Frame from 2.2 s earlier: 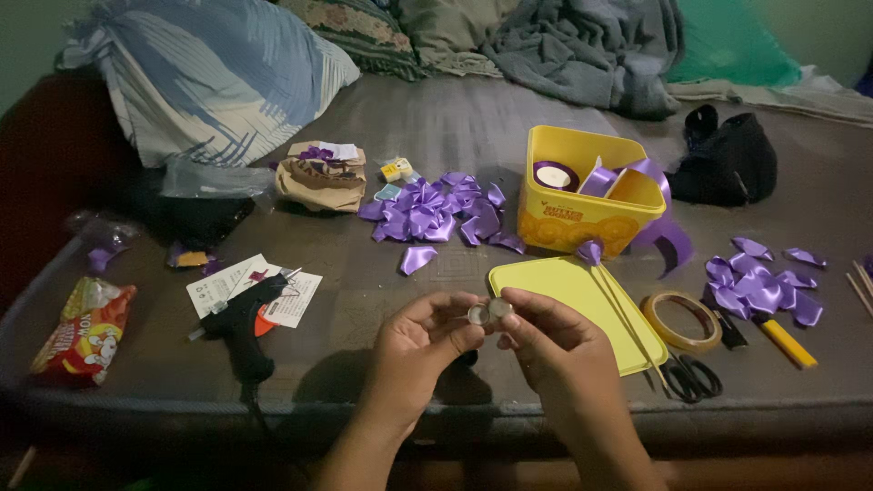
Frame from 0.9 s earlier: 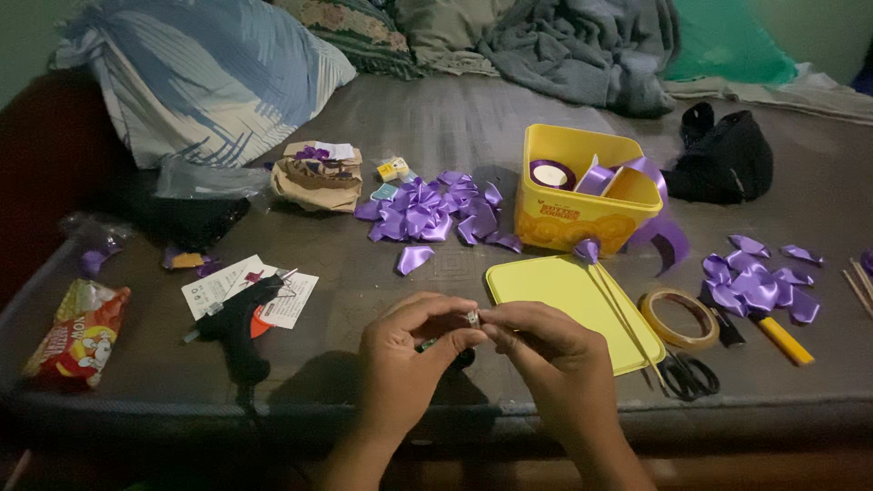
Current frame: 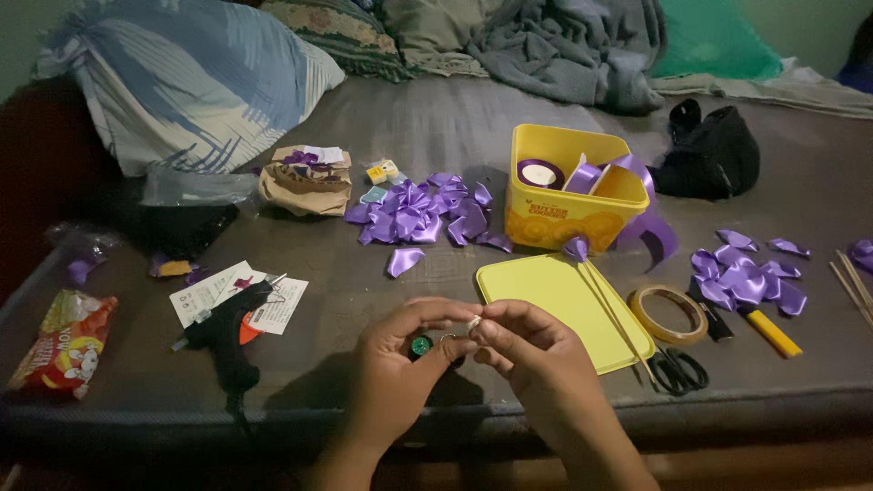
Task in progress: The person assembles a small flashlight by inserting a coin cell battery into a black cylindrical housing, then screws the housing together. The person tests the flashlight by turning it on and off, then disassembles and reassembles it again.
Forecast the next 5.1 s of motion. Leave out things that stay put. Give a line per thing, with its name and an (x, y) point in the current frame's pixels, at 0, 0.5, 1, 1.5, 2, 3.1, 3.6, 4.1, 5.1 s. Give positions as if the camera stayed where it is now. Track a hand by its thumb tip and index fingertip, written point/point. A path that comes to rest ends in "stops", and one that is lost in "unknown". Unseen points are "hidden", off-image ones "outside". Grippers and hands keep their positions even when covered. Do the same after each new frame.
silver coin cell battery stack: (473, 325) (474, 328) (466, 316) (463, 318) (486, 307) (493, 305) (495, 296) (503, 296) (451, 329)
black cylindrical flashlight housing: (457, 360) (457, 360) (457, 360) (457, 360) (448, 357) (449, 309) (436, 299) (448, 312) (377, 310)
left hand: (474, 341)/(473, 314) (475, 344)/(473, 320) (461, 327)/(462, 305) (459, 331)/(456, 309) (449, 384)/(446, 333) (444, 319)/(450, 291) (415, 301)/(443, 291) (453, 334)/(452, 297) (384, 318)/(378, 301)
right hand: (493, 326)/(487, 314) (492, 328)/(493, 310) (485, 328)/(475, 309) (483, 325)/(470, 309) (503, 315)/(492, 304) (514, 311)/(495, 294) (514, 311)/(494, 290) (524, 300)/(505, 301) (452, 343)/(449, 312)

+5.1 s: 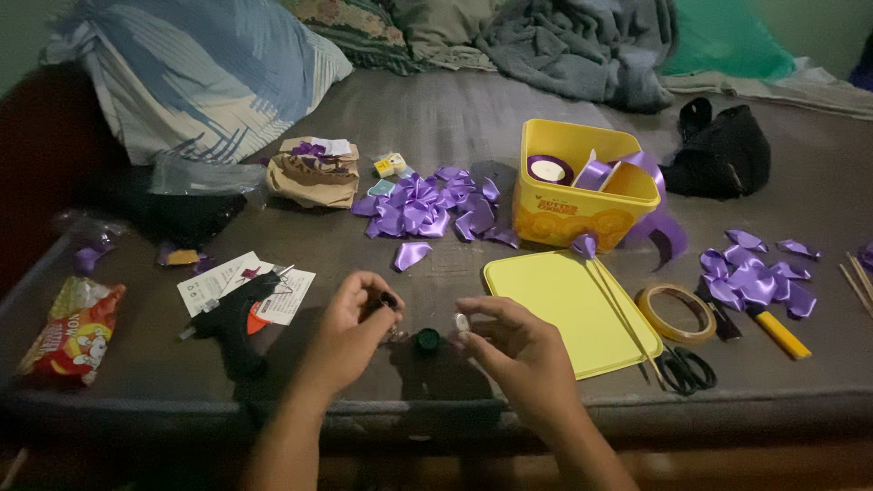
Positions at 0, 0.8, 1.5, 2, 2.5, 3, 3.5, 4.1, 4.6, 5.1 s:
silver coin cell battery stack: (461, 323) (468, 325) (460, 310) (510, 295) (518, 292) (508, 310) (480, 323) (469, 327) stops
black cylindrical flashlight housing: (386, 303) (431, 308) (443, 316) (456, 313) (454, 307) (445, 303) (434, 337) (421, 355) stops
left hand: (393, 311)/(387, 295) (434, 327)/(436, 294) (455, 333)/(459, 303) (457, 329)/(459, 308) (454, 323)/(456, 297) (443, 326)/(447, 297) (481, 340)/(484, 309) (482, 341)/(466, 308) (480, 349)/(464, 310) (477, 346)/(459, 310)
right hand: (463, 338)/(459, 307) (468, 330)/(461, 306) (477, 323)/(474, 309) (530, 292)/(508, 298) (536, 288)/(512, 296) (522, 300)/(505, 318) (502, 314)/(474, 327) (483, 333)/(460, 339) (480, 340)/(457, 347) (487, 329)/(462, 334)

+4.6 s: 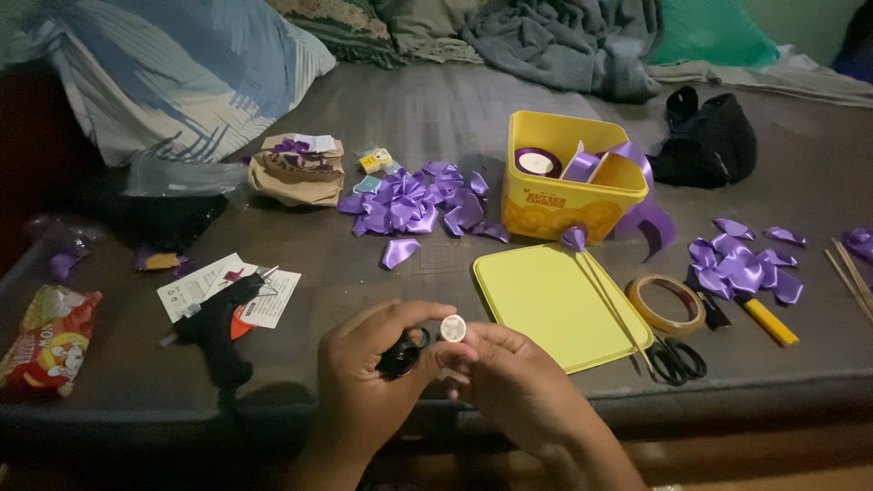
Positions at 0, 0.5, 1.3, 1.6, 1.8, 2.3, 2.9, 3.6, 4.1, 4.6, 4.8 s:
silver coin cell battery stack: (453, 329) (452, 328) (453, 332) (451, 332) (453, 333) (453, 334) (468, 356) (491, 340) (490, 338) (496, 232) (479, 240)
black cylindrical flashlight housing: (398, 359) (398, 358) (396, 359) (394, 359) (395, 359) (397, 360) (398, 389) (412, 390) (409, 388) (412, 297) (405, 292)
left hand: (465, 349)/(447, 310) (462, 346)/(442, 310) (459, 352)/(440, 317) (457, 351)/(438, 312) (459, 354)/(442, 313) (462, 358)/(445, 313) (475, 376)/(459, 325) (490, 358)/(482, 311) (484, 360)/(473, 314) (489, 257)/(482, 217) (479, 260)/(473, 227)
right hand: (466, 339)/(443, 347) (473, 328)/(448, 333) (474, 336)/(458, 318) (473, 340)/(456, 319) (472, 340)/(457, 320) (472, 340)/(459, 319) (498, 358)/(490, 339) (511, 356)/(504, 326) (513, 351)/(500, 324) (521, 251)/(502, 215) (503, 255)/(489, 225)

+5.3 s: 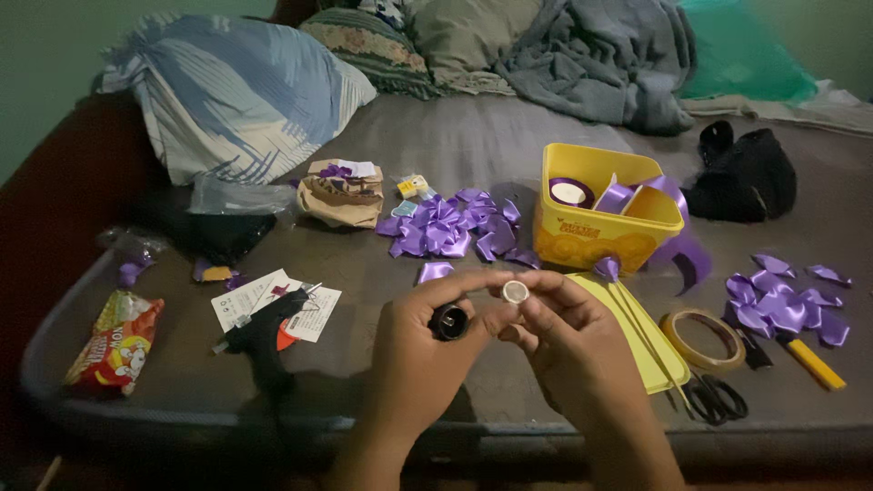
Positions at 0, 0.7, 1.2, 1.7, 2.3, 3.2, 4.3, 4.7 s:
silver coin cell battery stack: (514, 292) (525, 282) (524, 284) (537, 280) (525, 291) (515, 316) (502, 322) (501, 320)
black cylindrical flashlight housing: (449, 322) (473, 338) (474, 337) (141, 319) (397, 308) (474, 310) stops
left hand: (514, 313)/(513, 275) (527, 315)/(512, 261) (526, 314)/(512, 266) (196, 248)/(169, 249) (444, 282)/(429, 256) (491, 331)/(492, 296) (496, 332)/(495, 309) (495, 330)/(494, 309)
right hand: (532, 301)/(518, 280) (543, 289)/(526, 270) (542, 295)/(523, 275) (557, 285)/(537, 270) (535, 295)/(524, 277) (522, 329)/(516, 302) (510, 338)/(508, 311) (508, 337)/(505, 309)

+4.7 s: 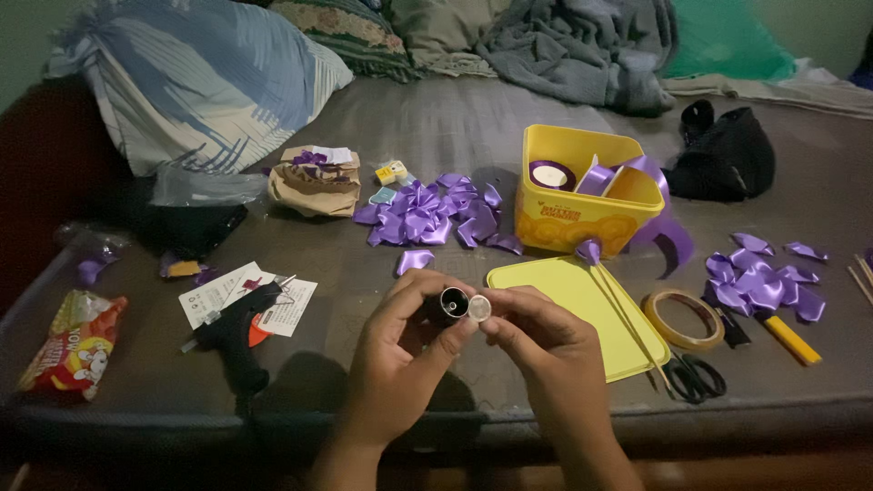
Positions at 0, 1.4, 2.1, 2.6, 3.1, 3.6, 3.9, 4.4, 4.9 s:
silver coin cell battery stack: (479, 308) (491, 310) (494, 300) (497, 292) (482, 304) (490, 303) (489, 307) (482, 316) (487, 303)
black cylindrical flashlight housing: (450, 304) (450, 311) (443, 307) (454, 309) (460, 311) (462, 310) (466, 313) (466, 322) (467, 314)
left hand: (470, 320)/(469, 297) (478, 326)/(477, 282) (469, 322)/(467, 283) (476, 324)/(471, 292) (474, 333)/(477, 292) (484, 327)/(479, 287) (487, 331)/(483, 287) (475, 342)/(474, 295) (471, 335)/(478, 288)
right hand: (486, 326)/(483, 297) (518, 312)/(478, 304) (498, 314)/(492, 280) (509, 305)/(503, 292) (493, 320)/(496, 299) (492, 320)/(501, 311) (490, 327)/(496, 294) (477, 334)/(482, 304) (486, 323)/(487, 295)

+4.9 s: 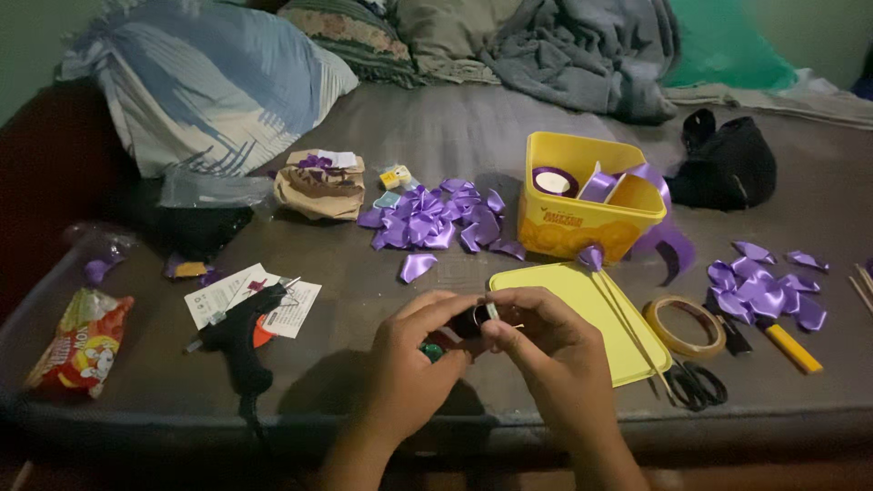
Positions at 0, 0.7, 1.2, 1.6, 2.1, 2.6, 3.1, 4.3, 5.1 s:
silver coin cell battery stack: (491, 311) (484, 330) (475, 323) (468, 320) (454, 307) (418, 291) (466, 311) hidden hidden
black cylindrical flashlight housing: (472, 321) (470, 331) (469, 326) (460, 323) (448, 312) (413, 296) (459, 315) (457, 325) (453, 338)
black flashlight cap with green interior: (431, 352) (431, 352) (431, 352) (431, 352) (433, 353) (434, 354) (491, 311) (480, 320) (480, 338)
left hand: (475, 342)/(482, 295) (479, 354)/(487, 303) (474, 349)/(484, 304) (465, 344)/(479, 296) (461, 334)/(464, 291) (432, 312)/(422, 272) (471, 335)/(455, 305) (463, 339)/(458, 319) (460, 355)/(463, 326)
right hand: (490, 330)/(491, 302) (476, 352)/(482, 315) (480, 346)/(498, 302) (476, 345)/(477, 320) (478, 339)/(475, 308) (434, 371)/(440, 336) (489, 333)/(498, 291) (485, 339)/(481, 302) (492, 322)/(484, 350)

